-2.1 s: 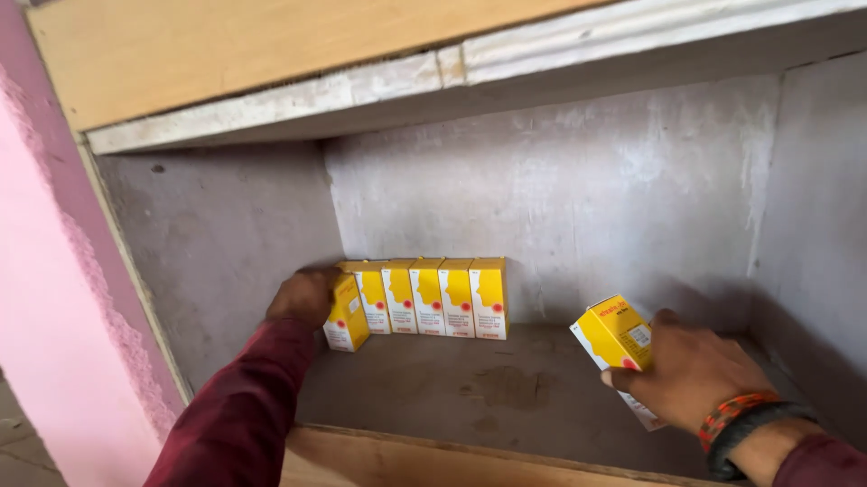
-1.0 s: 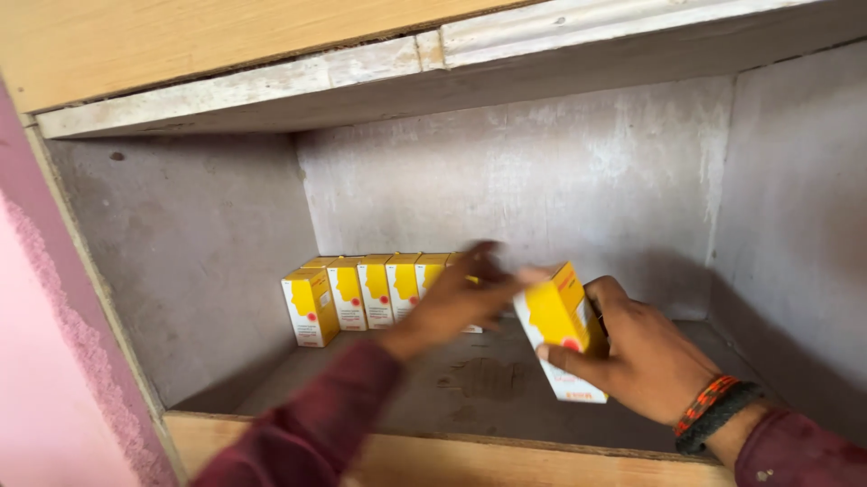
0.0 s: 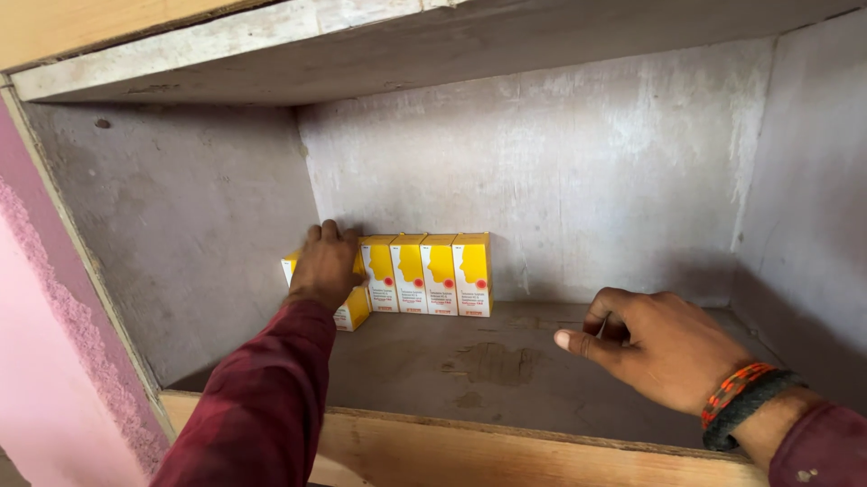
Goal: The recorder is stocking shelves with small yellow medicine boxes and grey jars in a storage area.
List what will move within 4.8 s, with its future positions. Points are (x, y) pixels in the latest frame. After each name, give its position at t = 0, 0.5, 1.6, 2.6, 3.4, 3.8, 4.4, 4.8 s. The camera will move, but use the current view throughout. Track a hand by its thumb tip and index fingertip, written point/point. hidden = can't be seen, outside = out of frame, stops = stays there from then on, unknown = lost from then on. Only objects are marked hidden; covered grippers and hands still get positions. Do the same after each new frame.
yellow and white medicine box: (349, 303) (365, 298) (328, 262) stops
yellow and white medicine box: (473, 276) (473, 276) (297, 290) (266, 307) stops
yellow and white medicine box: (440, 276) (440, 276) (440, 276) (440, 276) (347, 292) (317, 303) (311, 279) (311, 279)
left hand: (367, 280)/(353, 239) (384, 275)/(339, 226) (292, 277)/(326, 240) (397, 258)/(432, 198) (325, 286)/(363, 245) (302, 271)/(324, 259) (408, 276)/(413, 231) (398, 252)/(407, 242)

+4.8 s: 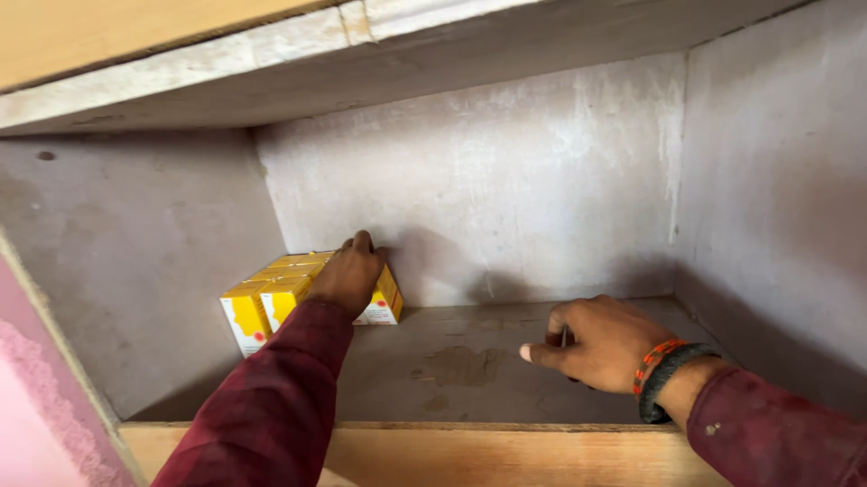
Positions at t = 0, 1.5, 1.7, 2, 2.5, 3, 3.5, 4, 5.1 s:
yellow and white medicine box: (383, 298) (240, 358) (240, 358) (240, 358) (240, 358) (240, 358) (240, 358) (240, 358) hidden
yellow and white medicine box: (348, 290) (348, 290) (363, 301) (370, 297) (366, 297) (279, 339) (280, 338) (279, 323) hidden
left hand: (369, 269)/(378, 259) (267, 277)/(300, 229) (351, 275)/(368, 247) (364, 265)/(372, 239) (339, 288)/(366, 258) (255, 321)/(295, 292) (262, 302)/(284, 265) (281, 362)/(268, 272) unknown
right hand: (527, 355)/(564, 354) (521, 358)/(561, 359) (526, 353)/(568, 355) (537, 351)/(575, 354) (530, 348)/(571, 350) (528, 353)/(566, 354) (532, 365)/(577, 371) (554, 316)/(589, 299) unknown

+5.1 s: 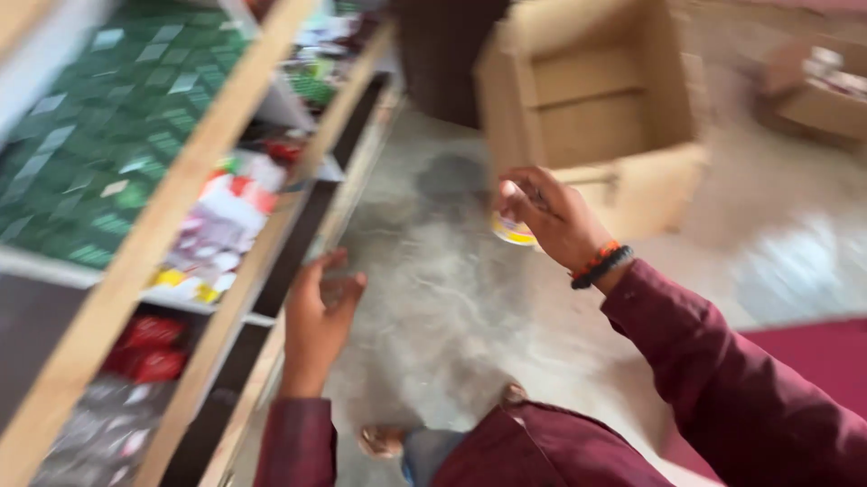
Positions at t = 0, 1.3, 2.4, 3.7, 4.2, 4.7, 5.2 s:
left hand: (362, 281)/(341, 254) outside outside outside outside outside outside
right hand: (505, 196)/(498, 185) outside outside outside outside outside outside

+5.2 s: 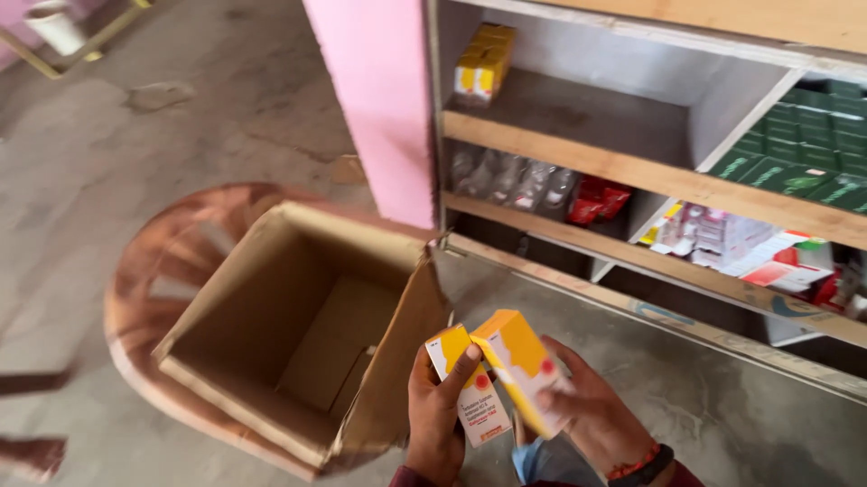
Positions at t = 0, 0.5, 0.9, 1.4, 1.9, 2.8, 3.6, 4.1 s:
yellow and white medicine box: (467, 386) (489, 201) (464, 124) (470, 77) (470, 82) (474, 92) (476, 56) (476, 56)
yellow and white medicine box: (523, 372) (543, 186) (525, 100) (505, 84) (502, 86) (491, 84) (492, 68) (492, 68)
left hand: (473, 352)/(461, 335) (481, 181)/(481, 181) (472, 127)/(454, 110) (473, 77)/(476, 46) (468, 65)/(468, 63) (471, 75)/(486, 52) (480, 105)/(478, 76) (547, 89)/(543, 74)
right hand: (544, 388)/(524, 344) (545, 197)/(534, 194) (526, 113)/(527, 105) (499, 93)/(513, 62) (500, 87)/(511, 65) (490, 100)/(508, 60) (510, 83)/(515, 90) (588, 83)/(580, 106)

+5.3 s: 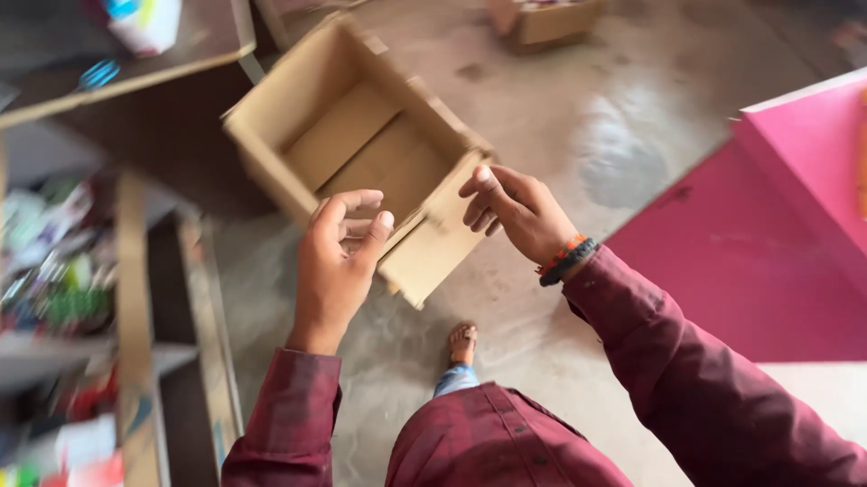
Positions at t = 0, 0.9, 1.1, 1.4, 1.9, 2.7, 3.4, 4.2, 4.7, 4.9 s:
left hand: (388, 216)/(377, 198) (782, 68)/(777, 56) outside outside outside outside outside outside outside outside
right hand: (483, 168)/(466, 197) outside/(821, 92) outside outside outside outside outside outside outside outside

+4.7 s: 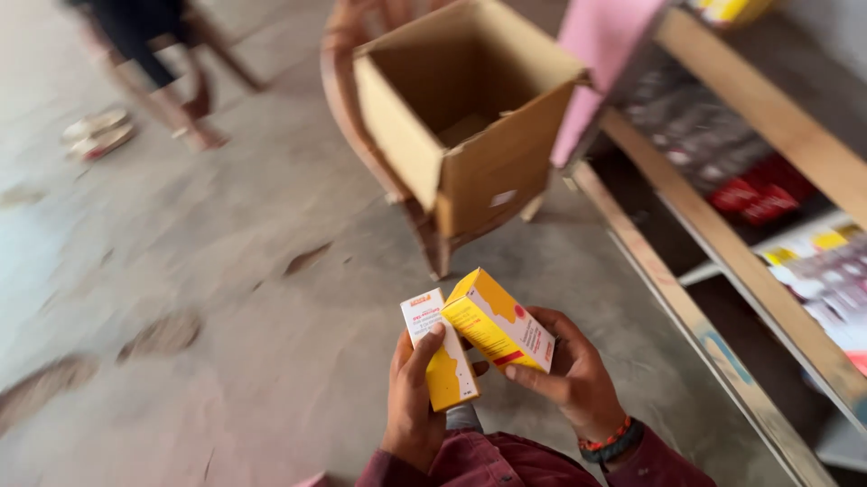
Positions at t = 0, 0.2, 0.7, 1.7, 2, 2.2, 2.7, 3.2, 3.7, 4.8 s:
yellow and white medicine box: (439, 349) (496, 268) (567, 180) (672, 103) (675, 89) (702, 41) outside (711, 1) (707, 9) outside
yellow and white medicine box: (499, 322) (557, 253) (640, 197) (710, 169) (726, 121) (795, 54) (773, 21) (759, 31) (761, 14) (721, 29)
left hand: (435, 325)/(442, 309) (487, 255)/(497, 245) (567, 184)/(566, 157) (683, 108)/(675, 83) (679, 89)/(678, 72) (711, 28)/(711, 1) outside (713, 4)/outside outside (739, 23)/outside
right hand: (512, 368)/(516, 311) (565, 295)/(576, 253) (642, 221)/(659, 203) (718, 169)/(725, 169) (725, 132)/(740, 118) (784, 58)/(818, 33) (765, 24)/(793, 8) (753, 35)/(782, 19) (756, 20)/(787, 3) (760, 12)/(763, 21)

